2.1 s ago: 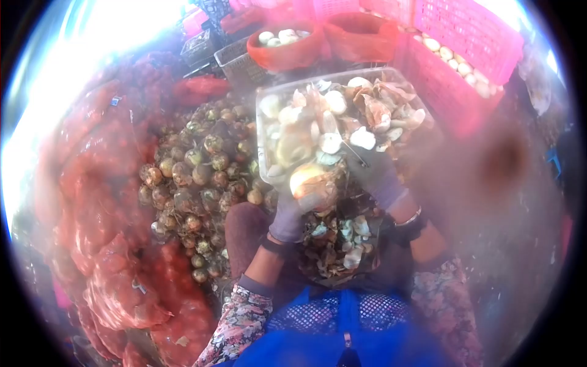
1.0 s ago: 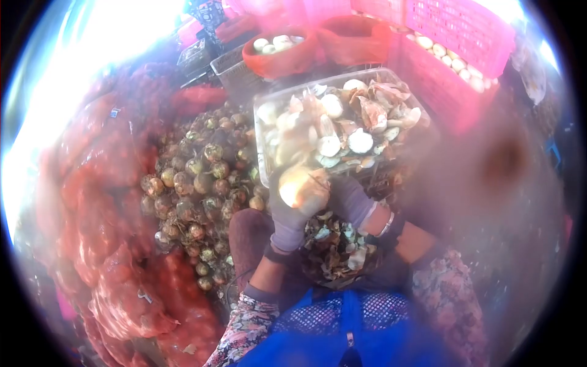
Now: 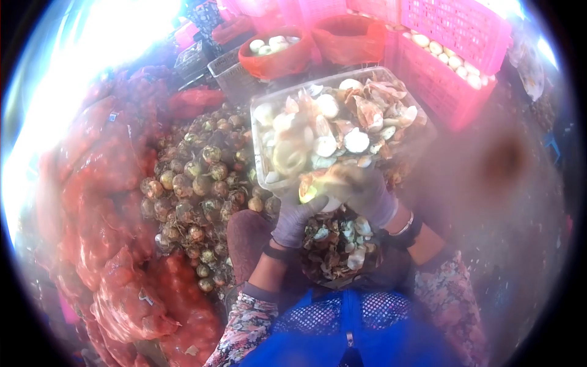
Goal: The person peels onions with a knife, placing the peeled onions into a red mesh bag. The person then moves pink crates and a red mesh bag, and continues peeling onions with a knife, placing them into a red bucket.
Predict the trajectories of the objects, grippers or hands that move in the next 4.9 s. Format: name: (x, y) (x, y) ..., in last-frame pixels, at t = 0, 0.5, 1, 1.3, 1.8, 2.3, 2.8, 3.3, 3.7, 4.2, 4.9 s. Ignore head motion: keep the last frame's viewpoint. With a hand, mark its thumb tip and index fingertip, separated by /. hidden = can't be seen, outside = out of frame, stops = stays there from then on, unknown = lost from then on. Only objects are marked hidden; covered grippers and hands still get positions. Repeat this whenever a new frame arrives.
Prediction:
small paring knife: hidden hidden (334, 177) (341, 160) (360, 153) (348, 171) (322, 188) (332, 185) (318, 196) (339, 159) (362, 151)
onion: (317, 189) (319, 192) (310, 185) (311, 183) (314, 186) (309, 185) (304, 185) (312, 188) (302, 183) (314, 187) (314, 184)
left hand: (328, 200)/(320, 172) (331, 210)/(308, 172) (323, 196)/(292, 170) (326, 198)/(297, 168) (328, 197)/(304, 169) (321, 191)/(301, 171) (324, 194)/(305, 175) (326, 193)/(307, 177) (317, 192)/(299, 172) (325, 195)/(309, 169) (332, 198)/(310, 169)
right hand: (335, 182)/(327, 167) (384, 132)/(371, 132) (333, 184)/(325, 158) (336, 182)/(327, 159) (340, 168)/(333, 163) (333, 175)/(328, 169) (319, 192)/(318, 160) (330, 186)/(323, 167) (324, 197)/(318, 166) (332, 171)/(328, 159) (344, 161)/(348, 173)

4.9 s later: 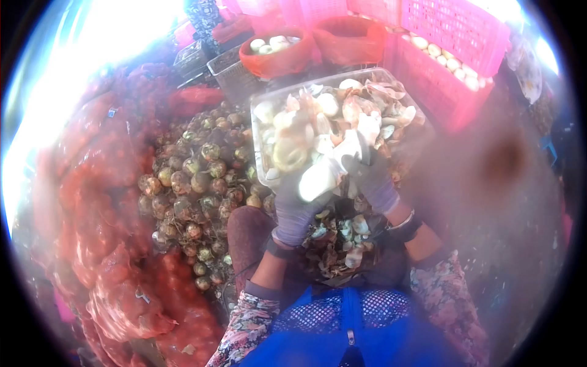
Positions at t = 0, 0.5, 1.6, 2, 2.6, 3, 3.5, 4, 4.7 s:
small paring knife: (363, 150) hidden hidden (335, 171) (339, 149) hidden hidden hidden hidden
onion: (316, 182) (293, 172) (277, 168) (294, 176) (313, 192) (293, 183) (302, 34) hidden hidden
left hand: (333, 196)/(311, 167) (293, 182)/(294, 160) (296, 179)/(287, 161) (302, 190)/(288, 158) (332, 212)/(305, 171) (306, 203)/(286, 168) (316, 72)/(315, 55) (196, 169)/(197, 164) (236, 246)/(233, 244)
right hand: (345, 159)/(349, 172) (378, 110)/(378, 101) (324, 169)/(319, 154) (329, 179)/(317, 152) (341, 167)/(332, 151) (340, 182)/(347, 178) (345, 218)/(340, 212) (339, 222)/(324, 206) (313, 208)/(316, 200)

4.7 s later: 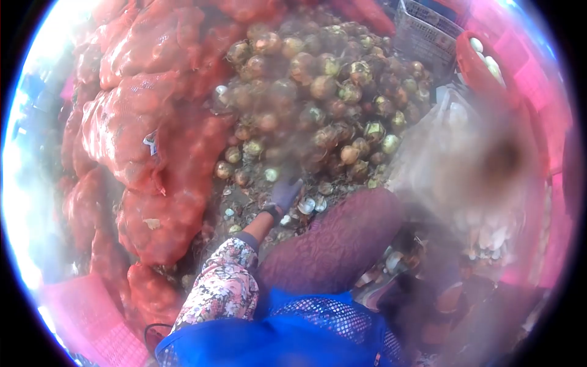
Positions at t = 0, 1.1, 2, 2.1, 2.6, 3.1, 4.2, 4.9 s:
onion: hidden hidden hidden hidden (314, 172) (499, 253) (480, 253) (470, 254)
left hand: (300, 182)/(297, 176) (297, 204)/(282, 174) (311, 185)/(314, 175) (311, 186)/(311, 179) (314, 181)/(307, 167) (484, 287)/(511, 211) (483, 266)/(485, 233) (468, 275)/(484, 222)
right hand: (420, 251)/(426, 245) (421, 251)/(421, 235) (415, 248)/(418, 233) (416, 251)/(419, 234) (432, 251)/(437, 231) (486, 257)/(464, 249) (499, 263)/(497, 256) (458, 272)/(461, 260)

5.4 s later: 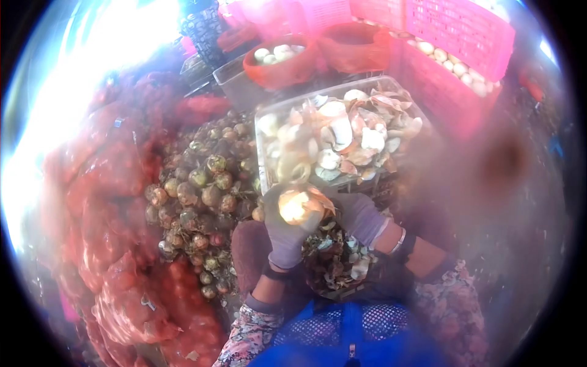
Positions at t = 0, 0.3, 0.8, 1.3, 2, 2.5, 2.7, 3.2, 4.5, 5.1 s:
small paring knife: hidden hidden hidden hidden hidden (335, 190) (345, 193) (331, 206) hidden hidden
onion: (303, 206) (303, 211) (305, 212) (315, 219) (284, 202) (303, 202) (305, 198) (300, 202) (303, 221) (325, 219)
left hand: (318, 210)/(284, 186) (300, 214)/(302, 191) (287, 212)/(312, 189) (287, 218)/(306, 200) (249, 204)/(294, 187) (286, 207)/(295, 179) (326, 217)/(290, 177) (321, 212)/(287, 185) (292, 233)/(310, 196) (334, 227)/(330, 201)
right hand: (331, 209)/(319, 175) (326, 201)/(310, 178) (320, 204)/(309, 181) (343, 207)/(337, 189) (391, 139)/(375, 121) (322, 195)/(317, 186) (327, 198)/(327, 189) (328, 215)/(321, 183) (332, 219)/(329, 208) (336, 214)/(332, 202)

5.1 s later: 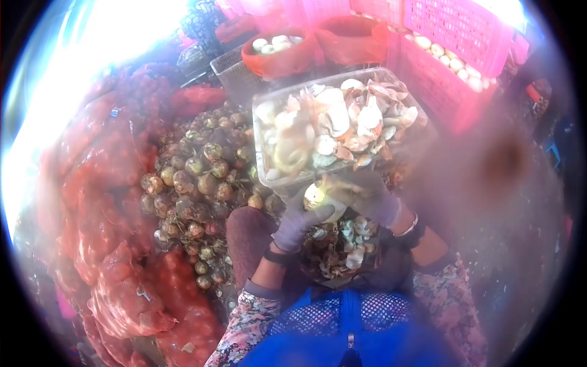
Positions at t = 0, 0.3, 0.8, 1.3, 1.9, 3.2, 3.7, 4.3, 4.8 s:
small paring knife: hidden hidden hidden (337, 189) hidden (340, 199) (335, 204) (330, 210) (343, 189)
onion: (323, 199) (323, 195) (315, 190) (310, 189) (307, 188) (310, 194) (325, 205) (312, 192) (309, 192)
left hand: (332, 207)/(328, 182) (334, 209)/(320, 178) (330, 205)/(308, 177) (328, 196)/(300, 169) (325, 198)/(295, 173) (329, 205)/(303, 175) (341, 215)/(316, 184) (328, 204)/(304, 177) (328, 197)/(299, 176)
right hand: (335, 193)/(330, 180) (357, 145)/(356, 152) (332, 183)/(327, 168) (327, 192)/(322, 157) (349, 173)/(350, 144) (334, 197)/(324, 169) (326, 191)/(319, 177) (328, 200)/(325, 172) (330, 196)/(322, 179)

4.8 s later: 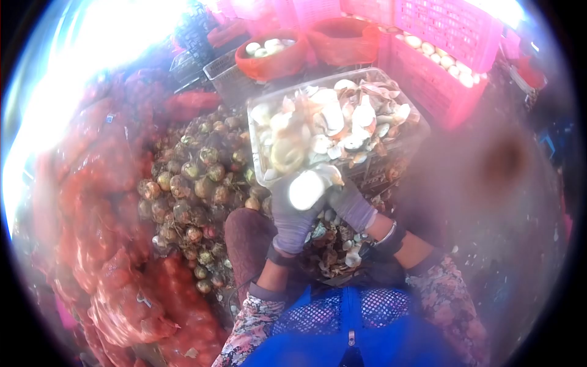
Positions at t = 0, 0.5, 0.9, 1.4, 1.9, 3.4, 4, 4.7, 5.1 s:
small paring knife: (340, 185) (352, 164) hidden hidden hidden (338, 190) hidden hidden hidden
onion: (306, 190) (308, 185) (291, 184) (308, 192) (314, 196) (240, 89) hidden hidden hidden
onion: hidden hidden hidden hidden hidden hidden hidden (253, 274) (242, 255)
left hand: (325, 194)/(297, 174) (328, 195)/(299, 173) (296, 189)/(295, 170) (329, 203)/(300, 174) (331, 208)/(309, 177) (229, 81)/(243, 73) (213, 208)/(212, 206) (252, 269)/(241, 270) (230, 255)/(239, 249)
right hand: (327, 193)/(319, 177) (338, 172)/(338, 172) (356, 157)/(356, 154) (331, 190)/(314, 168) (338, 192)/(326, 173) (338, 197)/(334, 182) (329, 204)/(314, 189) (305, 205)/(293, 193) (307, 200)/(293, 184)

